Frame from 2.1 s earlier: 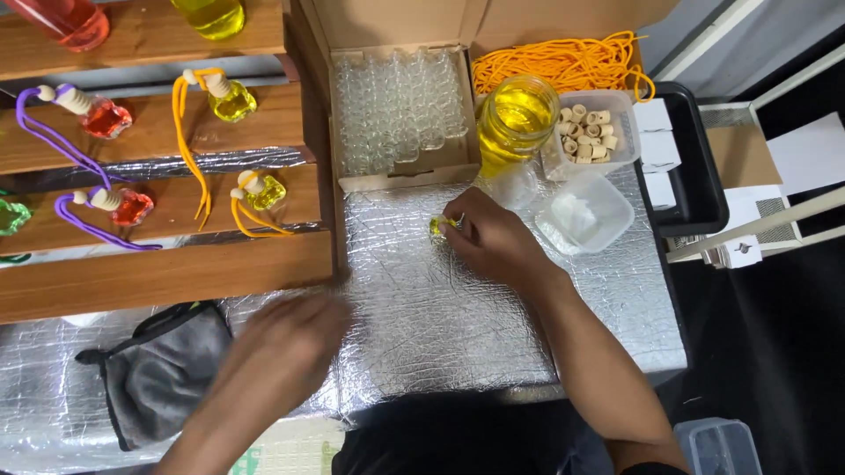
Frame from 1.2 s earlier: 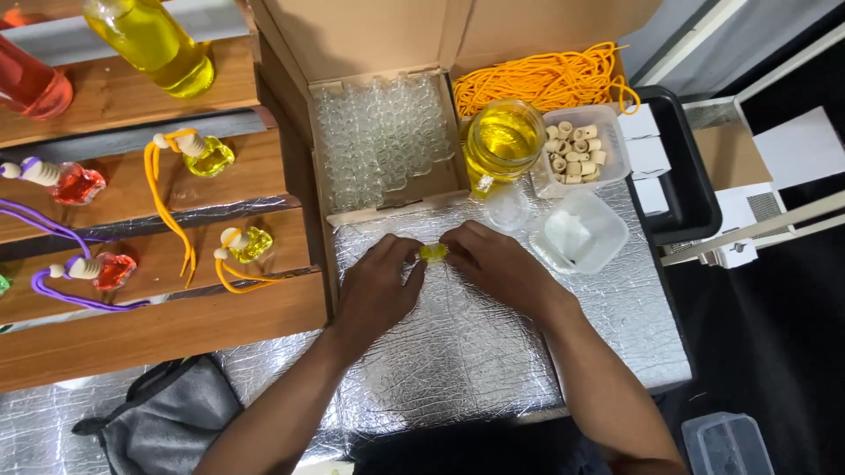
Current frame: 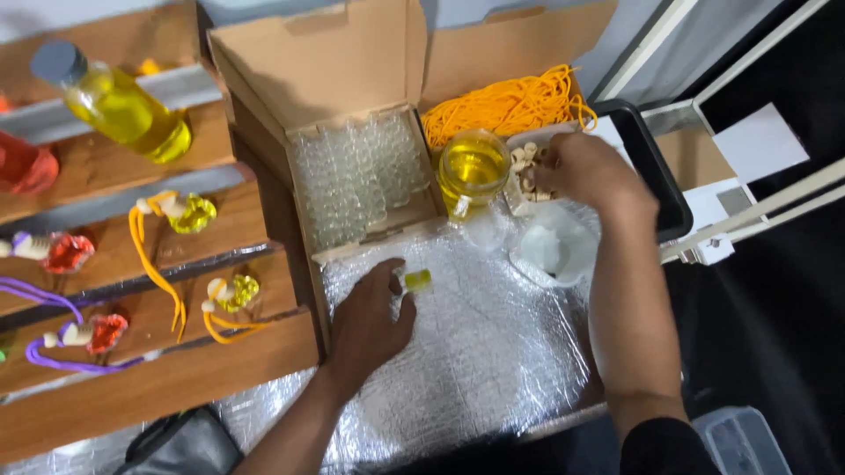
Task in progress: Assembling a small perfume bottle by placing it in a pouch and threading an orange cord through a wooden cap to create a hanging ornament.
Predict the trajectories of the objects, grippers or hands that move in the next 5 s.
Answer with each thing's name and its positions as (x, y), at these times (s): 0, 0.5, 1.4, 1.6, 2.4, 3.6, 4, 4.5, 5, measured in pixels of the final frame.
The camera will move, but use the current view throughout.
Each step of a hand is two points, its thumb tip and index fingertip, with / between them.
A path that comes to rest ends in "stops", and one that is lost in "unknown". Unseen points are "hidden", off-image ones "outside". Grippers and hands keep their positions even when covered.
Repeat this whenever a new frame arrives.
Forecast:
wooden bottle cap: hidden hidden (463, 241) (444, 268) (420, 299) hidden hidden hidden hidden
length of orange cord: hidden hidden hidden hidden hidden (515, 61) (621, 46) (460, 317) (437, 339)
left hand: (409, 296)/(404, 264) (405, 298)/(406, 262) (407, 293)/(374, 249) (396, 299)/(395, 282) (423, 318)/(420, 295) (440, 329)/(449, 315) (440, 331)/(447, 318) (449, 343)/(463, 328) (437, 324)/(445, 309)
right hand: (534, 176)/(546, 181) (538, 173)/(547, 165) (470, 263)/(462, 230) (444, 279)/(435, 255) (420, 317)/(416, 285) (523, 56)/(516, 57) (619, 66)/(610, 63) (464, 321)/(479, 333) (425, 325)/(430, 311)

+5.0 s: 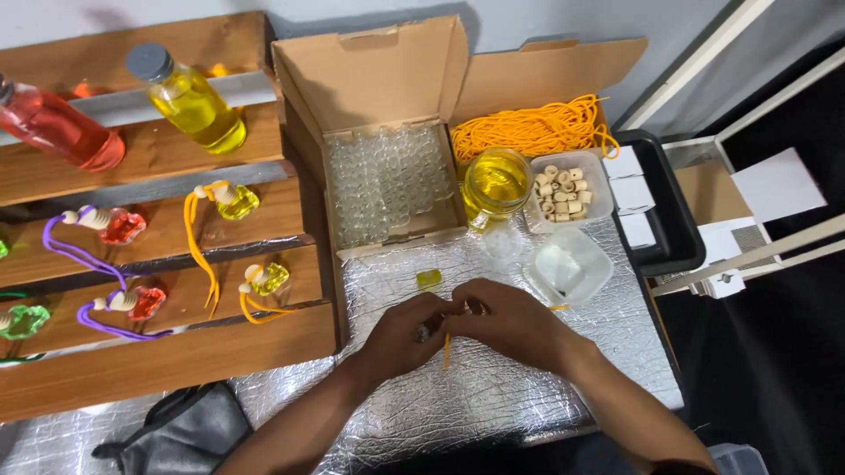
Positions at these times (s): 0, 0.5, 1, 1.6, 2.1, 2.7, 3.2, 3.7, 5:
wooden bottle cap: hidden (450, 308) (431, 299) (435, 302) (440, 304) (442, 308) stops
length of orange cord: (449, 338) (482, 312) (471, 329) (473, 323) (466, 335) (465, 337) stops
left hand: (449, 325)/(458, 311) (450, 320)/(455, 295) (438, 308)/(431, 287) (442, 311)/(434, 291) (442, 313)/(441, 292) (444, 317)/(442, 298) stops
right hand: (439, 323)/(444, 311) (472, 286)/(470, 276) (459, 304)/(466, 324) (457, 300)/(466, 318) (446, 294)/(437, 296) (444, 304)/(432, 303) (448, 305)/(440, 310) (446, 304)/(434, 296) (447, 304)/(435, 302)

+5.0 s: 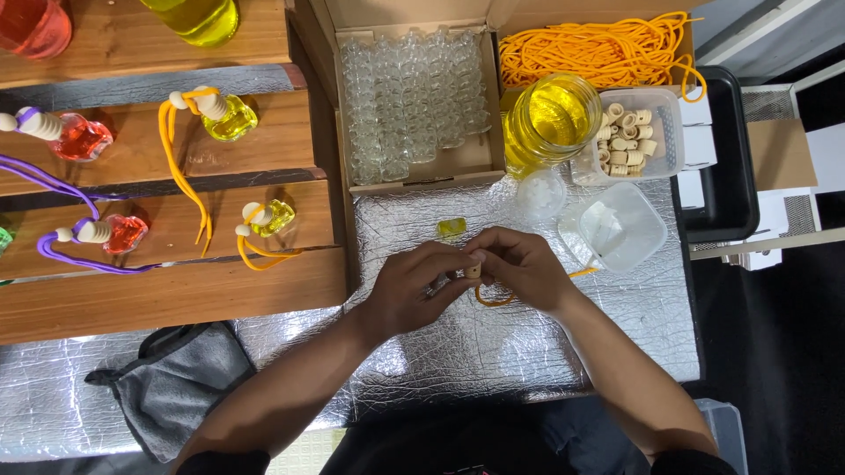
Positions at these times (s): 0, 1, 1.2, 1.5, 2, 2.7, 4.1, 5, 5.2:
wooden bottle cap: (473, 269) (467, 256) (468, 255) (470, 251) (468, 244) (466, 242) (487, 242) (480, 245) (486, 242)
length of orange cord: (492, 302) (491, 293) (490, 293) (490, 291) (491, 290) (491, 288) (491, 273) (487, 270) (485, 262)
left hand: (475, 276)/(479, 259) (463, 267)/(466, 243) (466, 267)/(470, 243) (465, 263)/(469, 240) (458, 254)/(458, 240) (456, 246)/(459, 239) (445, 251)/(450, 251) (460, 254)/(464, 244) (464, 259)/(471, 239)
right hand: (474, 258)/(460, 255) (479, 256)/(479, 248) (480, 252)/(474, 246) (483, 251)/(482, 235) (481, 252)/(482, 240) (478, 253)/(478, 241) (486, 252)/(485, 228) (481, 248)/(478, 231) (486, 243)/(484, 227)

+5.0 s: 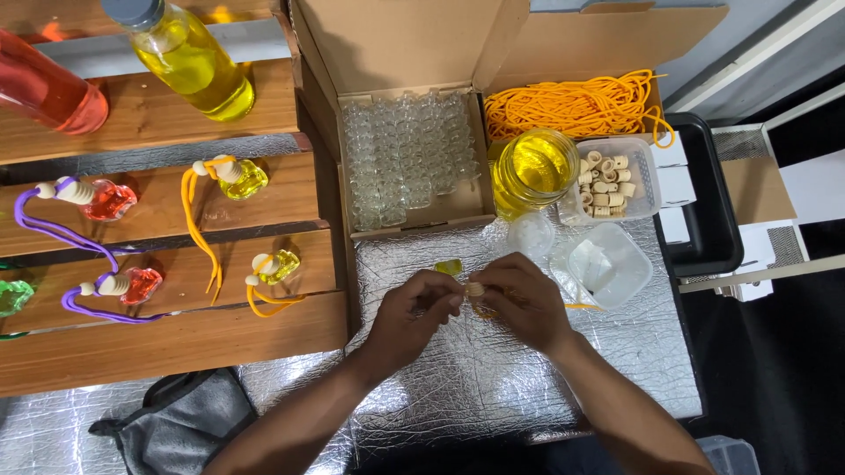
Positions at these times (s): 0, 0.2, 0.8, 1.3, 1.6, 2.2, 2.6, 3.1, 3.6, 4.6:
wooden bottle cap: (475, 289) (481, 285) (496, 270) (464, 312) (467, 307) (467, 303) (470, 325) (492, 284) (474, 294) (484, 286)
length of orange cord: (483, 313) (481, 305) (492, 288) (456, 332) (459, 327) (462, 330) (453, 340) (485, 296) (458, 316) (478, 294)
left hand: (457, 298)/(460, 288) (461, 303)/(467, 283) (475, 354)/(485, 339) (464, 306)/(473, 289) (460, 300)/(453, 299) (469, 316)/(453, 308) (478, 334)/(464, 323) (486, 398)/(483, 392) (454, 295)/(449, 279) (449, 325)/(470, 284)
right hand: (476, 292)/(473, 276) (481, 287)/(478, 271) (498, 274)/(497, 257) (464, 319)/(459, 299) (464, 315)/(458, 294) (474, 311)/(458, 293) (474, 334)/(463, 317) (498, 286)/(487, 273) (477, 296)/(469, 285) (488, 283)/(480, 273)

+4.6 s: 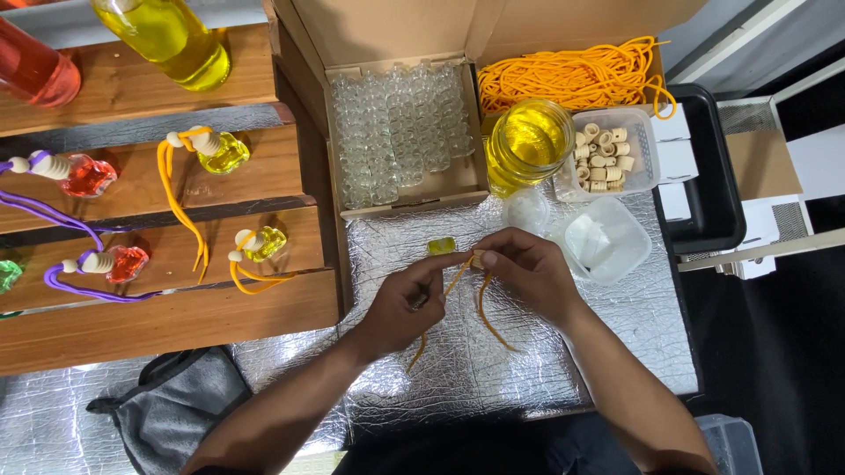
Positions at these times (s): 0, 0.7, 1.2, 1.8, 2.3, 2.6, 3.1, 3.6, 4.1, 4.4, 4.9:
wooden bottle cap: (478, 260) (463, 279) (478, 260) (488, 255) (491, 252) (505, 238) (499, 241) (501, 237) (494, 245) (493, 249) (495, 235)
length of orange cord: (471, 268) (453, 286) (464, 283) (482, 286) (481, 299) (485, 295) (483, 298) stops
left hand: (442, 299)/(463, 258) (445, 268)/(453, 275) (450, 279)/(470, 274) (475, 328)/(484, 345) (471, 364)/(468, 371) (464, 386)/(452, 388) (465, 395)/(457, 391) (465, 390)/(462, 383) (462, 407)/(454, 397) (457, 405)/(457, 400) (462, 404)/(450, 396)
right hand: (481, 257)/(474, 247) (473, 282)/(457, 268) (483, 260)/(474, 247) (494, 252)/(484, 244) (501, 246)/(491, 242) (518, 234)/(505, 229) (510, 236)/(502, 232) (512, 234)/(503, 231) (503, 237)/(493, 231) (499, 247)/(486, 245) (504, 230)/(495, 222)

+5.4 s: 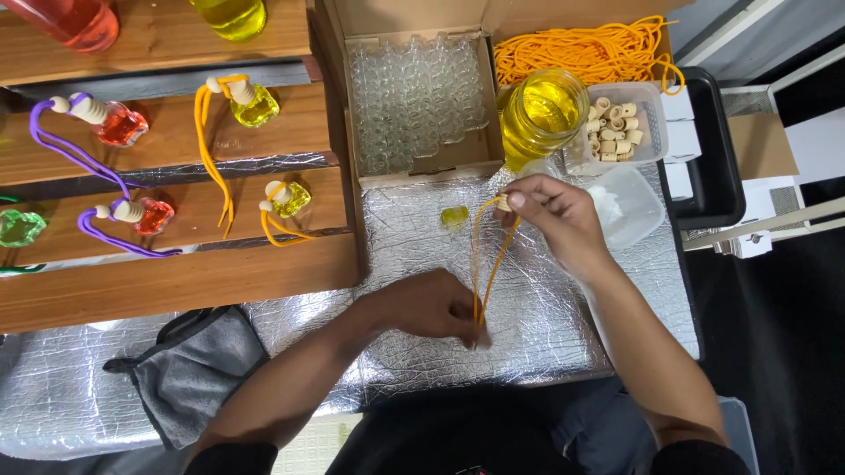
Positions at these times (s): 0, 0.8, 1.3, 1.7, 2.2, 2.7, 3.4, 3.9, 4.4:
small glass bottle of yellow perfume: (454, 216) (448, 223) (479, 240) (478, 236) (475, 238) (474, 231) stops
wooden bottle cap: (504, 202) (490, 212) (482, 221) stops
left hand: (488, 342)/(476, 342) (457, 232)/(452, 217) (484, 252)/(484, 229) (470, 228)/(479, 225) (466, 237)/(475, 228) (472, 240)/(476, 216) (471, 243)/(467, 214) (463, 228)/(459, 231) (473, 238)/(475, 217)
right hand: (509, 196)/(497, 195) (494, 211)/(489, 200) (488, 219)/(478, 211) (490, 218)/(482, 209) (486, 226)/(483, 213) stops

